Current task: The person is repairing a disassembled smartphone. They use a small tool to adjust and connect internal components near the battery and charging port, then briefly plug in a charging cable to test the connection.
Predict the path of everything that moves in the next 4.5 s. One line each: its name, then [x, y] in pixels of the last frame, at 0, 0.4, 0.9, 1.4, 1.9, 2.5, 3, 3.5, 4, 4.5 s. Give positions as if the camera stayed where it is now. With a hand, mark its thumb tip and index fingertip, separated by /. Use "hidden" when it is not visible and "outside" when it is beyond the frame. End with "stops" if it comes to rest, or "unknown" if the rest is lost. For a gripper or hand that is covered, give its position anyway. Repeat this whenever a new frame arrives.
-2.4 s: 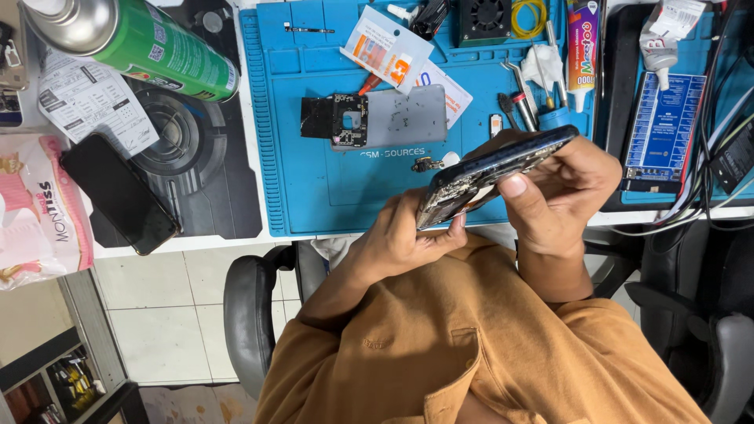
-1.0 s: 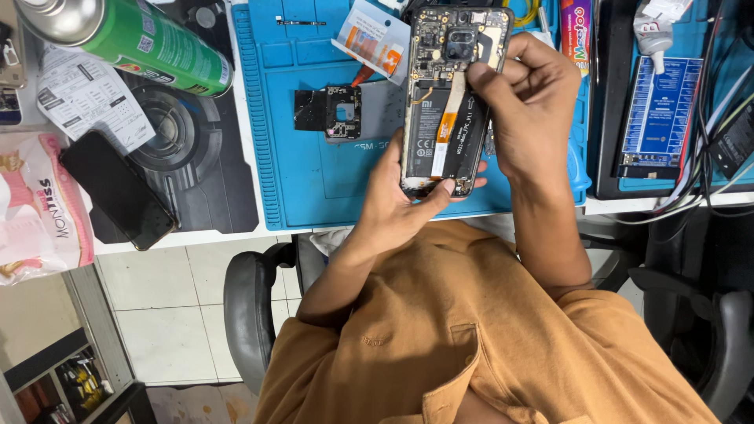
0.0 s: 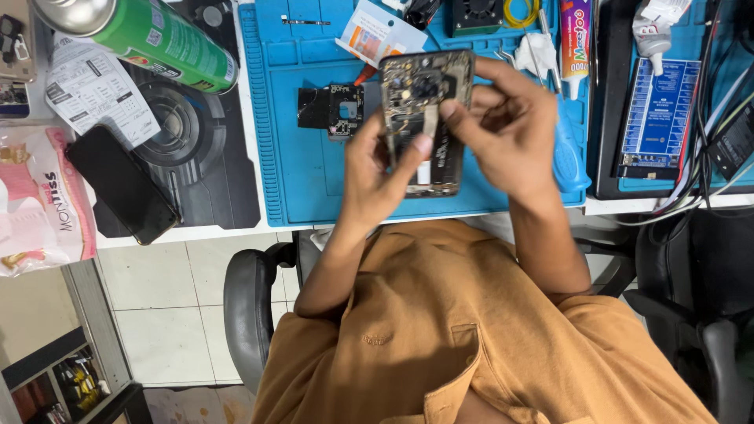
opened smartphone with exposed battery: [425, 122] [393, 146] [385, 104] [374, 95] [361, 83] [370, 82] [369, 71] [369, 76] [376, 72] [373, 78]
small black speaker cover module: [490, 109] [490, 109] [490, 109] [490, 109] [486, 126] [508, 126] [477, 113] [498, 124] [499, 128] [458, 129]
left hand: [426, 141]/[420, 124] [387, 133]/[387, 124] [376, 93]/[383, 77] [369, 115]/[366, 54] [368, 145]/[328, 58] [394, 155]/[343, 64] [418, 175]/[342, 76] [450, 137]/[347, 73] [444, 127]/[367, 78] [423, 174]/[349, 94]
right hand: [443, 101]/[448, 60] [405, 131]/[416, 87] [437, 169]/[432, 119] [478, 130]/[489, 97] [479, 127]/[490, 116] [495, 109]/[511, 100] [470, 143]/[484, 136] [472, 146]/[498, 147] [467, 157]/[492, 169] [432, 173]/[443, 165]

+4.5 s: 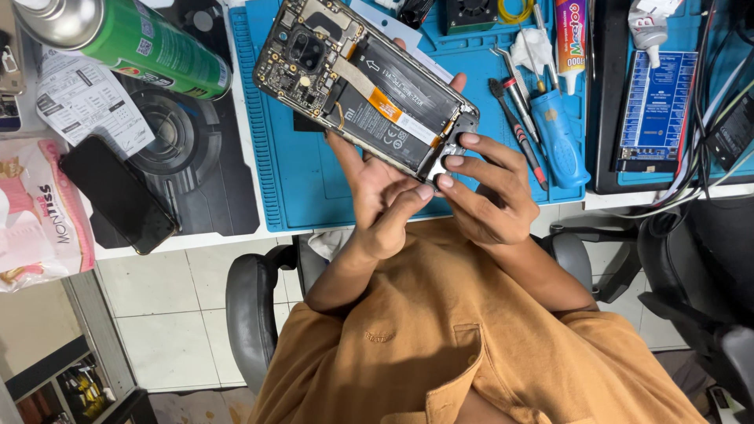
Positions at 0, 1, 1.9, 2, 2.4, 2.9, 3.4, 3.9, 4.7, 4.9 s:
opened smartphone with exposed battery: [366, 90] [369, 96] [383, 100] [385, 100] [393, 101] [396, 96] [395, 96] [398, 98] [357, 136] [356, 147]
small black speaker cover module: [454, 144] [453, 161] [451, 173] [453, 174] [453, 179] [452, 174] [450, 173] [461, 158] [476, 144] hidden
left hand: [420, 186]/[343, 106] [423, 195]/[340, 109] [427, 191]/[359, 84] [428, 186]/[359, 84] [429, 181]/[376, 84] [423, 182]/[372, 94] [425, 177]/[379, 81] [417, 183]/[369, 95] [484, 273]/[402, 118] [489, 282]/[418, 138]
right hand: [430, 184]/[440, 178] [461, 176]/[487, 155] [469, 172]/[486, 139] [471, 170]/[487, 139] [484, 155]/[486, 142] [477, 150]/[475, 143] [475, 148]/[477, 141] [500, 120]/[489, 132] [482, 116]/[475, 109] [458, 133]/[459, 125]

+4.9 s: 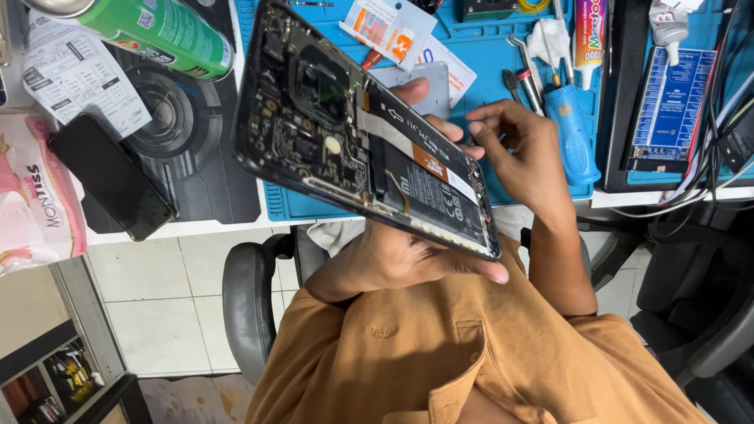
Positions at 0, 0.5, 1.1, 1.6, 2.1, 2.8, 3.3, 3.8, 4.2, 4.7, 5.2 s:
opened smartphone with exposed battery: [371, 139] [357, 137] [422, 105] [429, 97] [432, 96] [442, 85] [452, 88] [449, 88] stops
left hand: [503, 283]/[441, 132] [493, 289]/[395, 120] [448, 237]/[417, 72] [445, 220]/[418, 58] [461, 211]/[414, 65] [451, 203]/[415, 96] [455, 203]/[423, 99] [456, 197]/[422, 97] [453, 191]/[425, 97] [461, 195]/[420, 95] [463, 196]/[420, 99]
right hand: [470, 127]/[470, 118] [483, 126]/[487, 118] [509, 122]/[506, 111] [582, 85]/[582, 85] [494, 132]/[494, 116] [467, 199]/[464, 174] [476, 204]/[474, 179] [474, 194]/[467, 177] [473, 189]/[468, 175] [480, 194]/[472, 179] [481, 194]/[476, 179]

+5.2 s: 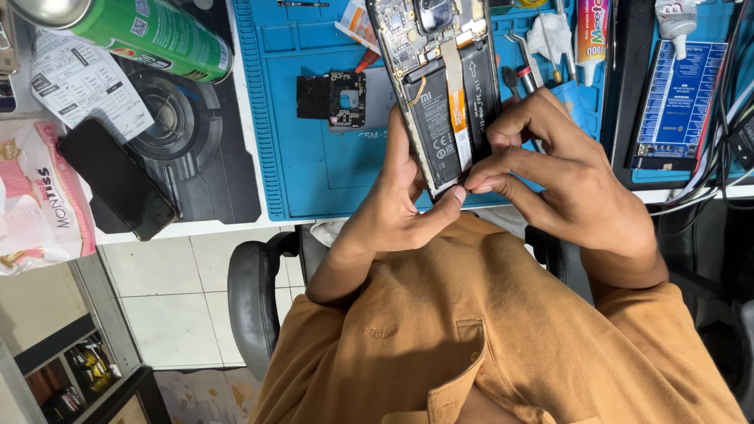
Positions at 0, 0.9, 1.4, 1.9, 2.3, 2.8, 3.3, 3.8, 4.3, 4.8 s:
opened smartphone with exposed battery: [438, 85] [452, 60] [457, 63] [467, 47] [468, 43] [473, 46] [474, 49] [472, 54] [472, 56] [473, 69]
left hand: [460, 193]/[414, 96] [445, 165]/[398, 95] [456, 181]/[461, 163] [454, 157]/[453, 143] [448, 149]/[449, 142] [444, 150]/[444, 143] [444, 152]/[444, 140] [450, 162]/[452, 148] [459, 168]/[462, 154] [465, 182]/[464, 166]
right hand: [476, 191]/[470, 176] [469, 166]/[480, 149] [508, 132]/[529, 59] [499, 119]/[522, 63] [492, 128]/[524, 56] [483, 143]/[527, 54] [487, 141]/[529, 57] [497, 148]/[526, 55] [501, 148]/[528, 53] [503, 155]/[528, 60]

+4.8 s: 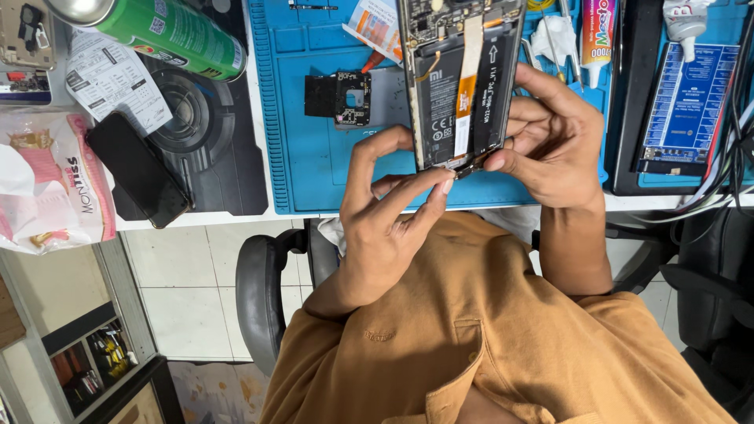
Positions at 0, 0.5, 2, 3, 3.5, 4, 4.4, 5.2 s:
opened smartphone with exposed battery: [459, 71] [462, 77] [466, 84] [451, 67] [453, 68] [457, 67] [441, 69] [417, 79]
left hand: [450, 181]/[447, 165] [449, 187]/[451, 175] [462, 197]/[451, 189] [449, 181]/[442, 167] [445, 178]/[438, 165] [445, 177]/[442, 170] [445, 184]/[440, 169] [435, 185]/[426, 178]
right hand: [492, 156]/[517, 62] [491, 156]/[507, 65] [496, 163]/[489, 72] [478, 171]/[475, 140] [469, 167]/[452, 157] [470, 176]/[457, 161] [472, 168]/[457, 163] [458, 171]/[443, 168]

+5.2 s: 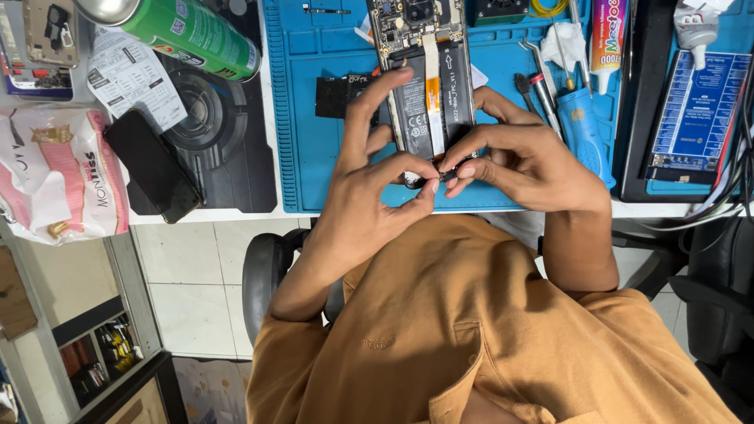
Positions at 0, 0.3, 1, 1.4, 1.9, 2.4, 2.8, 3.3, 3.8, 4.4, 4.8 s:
opened smartphone with exposed battery: [424, 78] [426, 77] [420, 80] [420, 80] [416, 84] [414, 83] [414, 82] [410, 83] [408, 76] [410, 78] [400, 85]

